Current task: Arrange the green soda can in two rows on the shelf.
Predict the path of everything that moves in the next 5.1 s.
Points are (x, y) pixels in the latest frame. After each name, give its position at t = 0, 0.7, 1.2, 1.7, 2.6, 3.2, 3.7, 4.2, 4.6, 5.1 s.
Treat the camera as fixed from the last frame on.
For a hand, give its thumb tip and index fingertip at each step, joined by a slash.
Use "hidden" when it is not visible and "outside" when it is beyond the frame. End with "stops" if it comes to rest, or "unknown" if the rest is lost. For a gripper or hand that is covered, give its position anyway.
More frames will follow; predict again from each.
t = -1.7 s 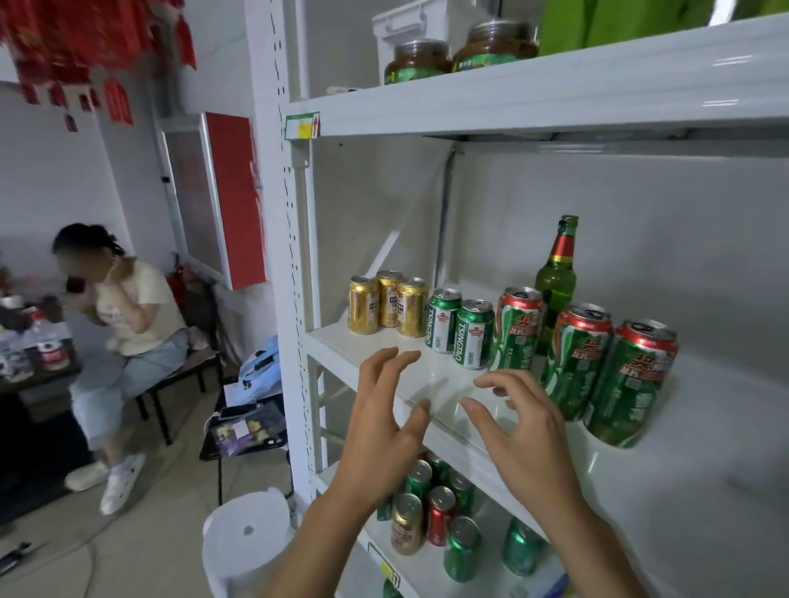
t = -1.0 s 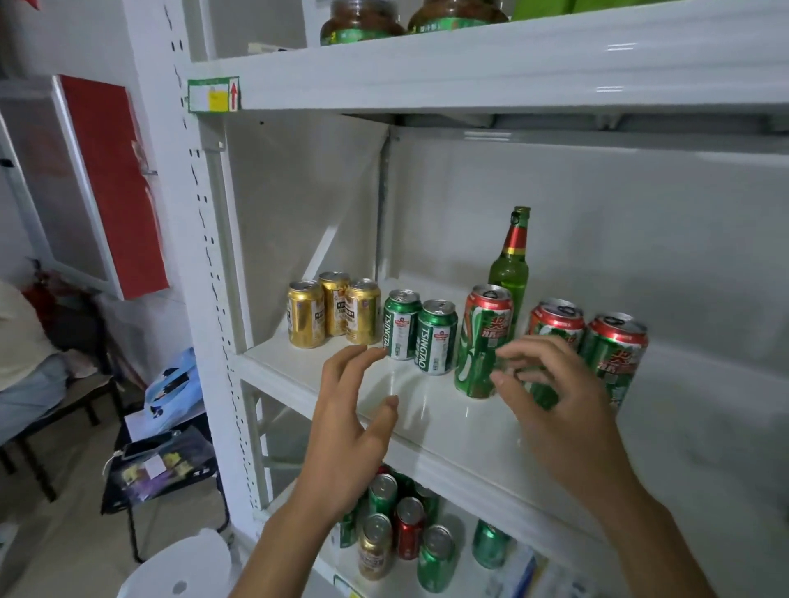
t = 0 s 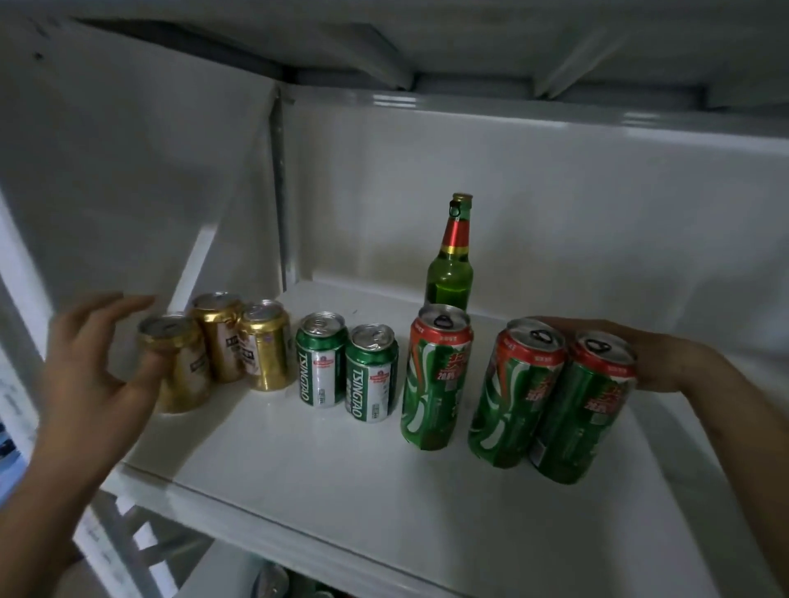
gold can: (176, 361) (169, 362) hidden hidden (179, 356) (200, 361) (184, 357) (172, 361) stops
gold can: hidden (598, 321) hidden hidden (256, 383) (251, 379) (241, 375) (229, 374) stops
left hand: (161, 342)/(148, 295) (186, 368)/(153, 319) unknown
right hand: (560, 352)/(561, 304) (589, 366)/(601, 310) unknown

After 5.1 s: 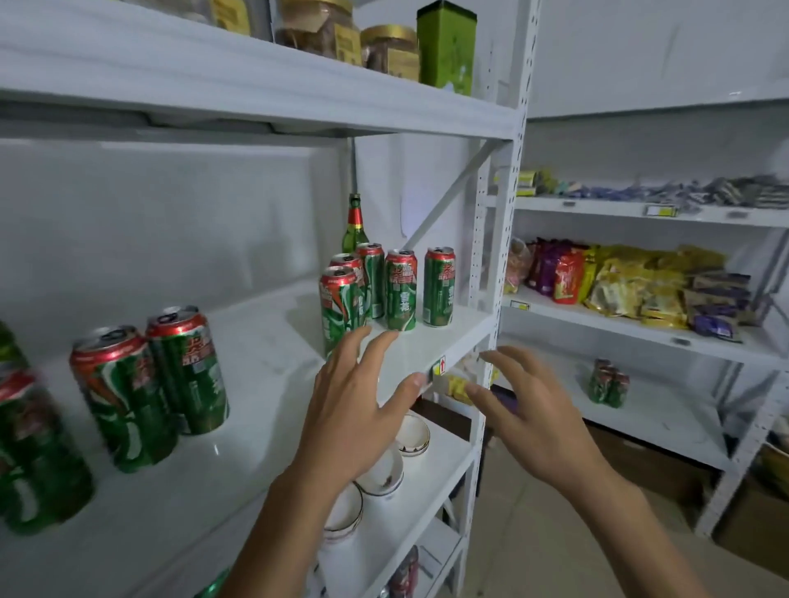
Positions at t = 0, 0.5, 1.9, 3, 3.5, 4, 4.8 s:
tall green can with red top: (340, 308) (340, 308) (317, 321) (34, 496) (29, 485) (26, 476) (26, 476)
tall green can with red top: (439, 286) (439, 286) (443, 260) (179, 414) (159, 417) (148, 417) (148, 417)
left hand: (416, 373)/(397, 331) (405, 316)/(391, 291) (348, 316)/(325, 295) (78, 484)/outside (70, 484)/outside (44, 485)/outside (525, 315)/(511, 296)
right hand: (472, 381)/(479, 355) (437, 319)/(442, 307) (438, 265)/(439, 243) (153, 445)/(167, 382) (125, 448)/(151, 383) (209, 415)/(217, 358) (598, 321)/(601, 309)

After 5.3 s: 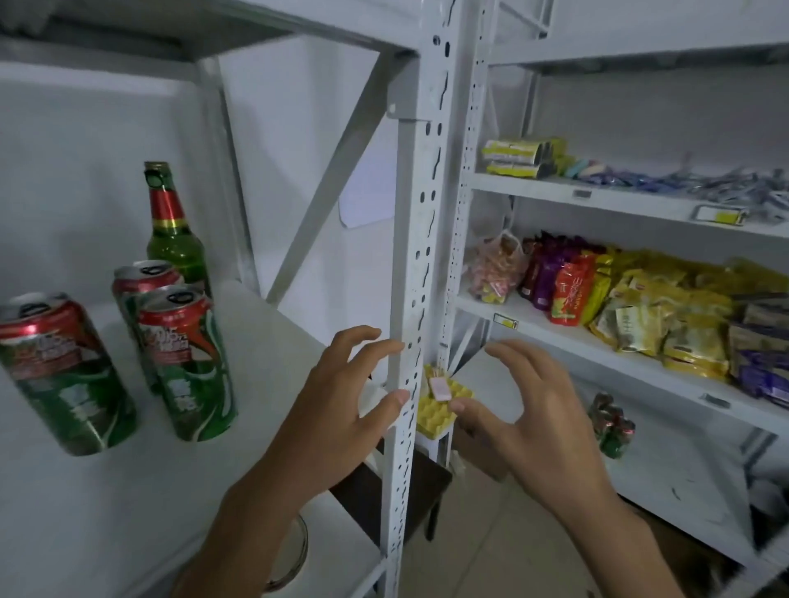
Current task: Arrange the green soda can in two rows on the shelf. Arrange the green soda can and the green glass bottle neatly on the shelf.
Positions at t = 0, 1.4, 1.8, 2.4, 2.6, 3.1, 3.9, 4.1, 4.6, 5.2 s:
tall green can with red top: (187, 363) (187, 363) (190, 365) (157, 360) (17, 385) outside outside outside outside outside
tall green can with red top: (144, 318) (144, 318) (144, 318) (144, 318) (144, 318) (144, 318) (144, 318) (144, 318) (144, 318) (159, 330)
left hand: (406, 393)/(405, 346) outside outside outside unknown
right hand: (454, 401)/(483, 352) (133, 411)/(155, 326) (131, 394)/(157, 296) (115, 389)/(138, 279) outside/(4, 245) outside outside outside outside (141, 321)/(139, 262)

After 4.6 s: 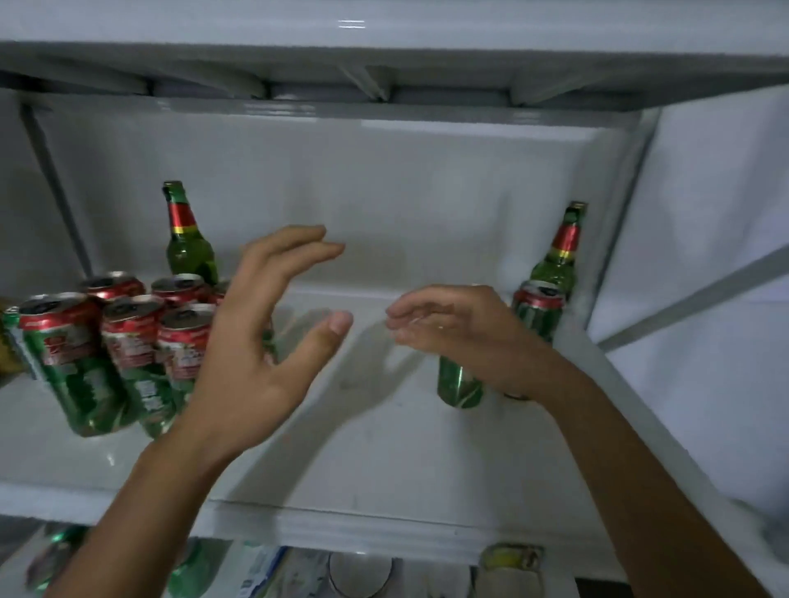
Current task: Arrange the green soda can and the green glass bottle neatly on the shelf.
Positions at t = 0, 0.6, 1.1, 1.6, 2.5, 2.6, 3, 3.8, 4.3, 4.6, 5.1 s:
tall green can with red top: (460, 376) (474, 346) (437, 340) (298, 361) (278, 380) stops
tall green can with red top: (535, 323) (539, 341) (511, 328) (344, 326) (302, 342) (301, 341) (279, 334) stops
green glass bottle: (556, 268) (556, 268) (556, 268) (556, 268) (556, 268) (556, 268) (556, 268) (556, 268) (556, 268) (533, 290) (531, 291)
left hand: (342, 312)/(339, 254) (496, 337)/(480, 272) (454, 330)/(434, 276) (329, 351)/(298, 290) (286, 359)/(256, 305) (285, 360)/(259, 304) (272, 360)/(256, 295) (205, 199)/(184, 145) (207, 224)/(152, 192) (199, 216)/(179, 221) (209, 216)/(196, 205)
right hand: (398, 336)/(390, 317) (534, 331)/(560, 285) (489, 329)/(502, 288) (339, 340)/(337, 276) (307, 353)/(279, 298) (308, 354)/(280, 298) (341, 363)/(334, 293) (507, 276)/(535, 235) (526, 252)/(569, 243) (540, 254)/(563, 251) (544, 258)/(562, 255)

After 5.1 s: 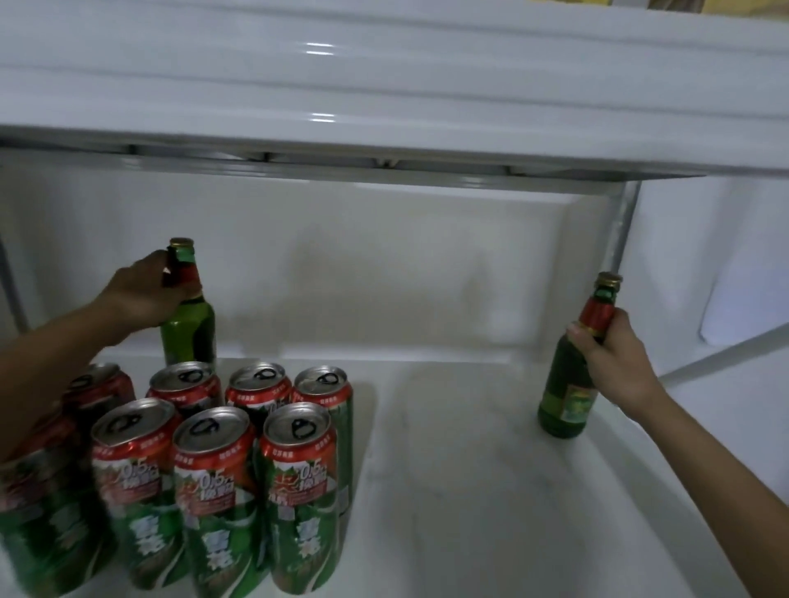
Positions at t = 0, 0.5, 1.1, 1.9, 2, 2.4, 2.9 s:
green glass bottle: (187, 321) (286, 296) (411, 309) (467, 476) (469, 489) (462, 480) (464, 469)
green glass bottle: (577, 365) (542, 376) (684, 437) (682, 553) (670, 545) (603, 508) (558, 493)
left hand: (200, 288)/(183, 275) (292, 265)/(284, 242) (409, 280)/(397, 251) (478, 387)/(451, 338) (480, 395)/(451, 352) (457, 385)/(443, 353) (476, 393)/(452, 354)
right hand: (570, 325)/(585, 320) (541, 342)/(550, 323) (659, 404)/(660, 369) (632, 457)/(630, 414) (613, 450)/(611, 413) (555, 423)/(555, 404) (514, 420)/(511, 397)

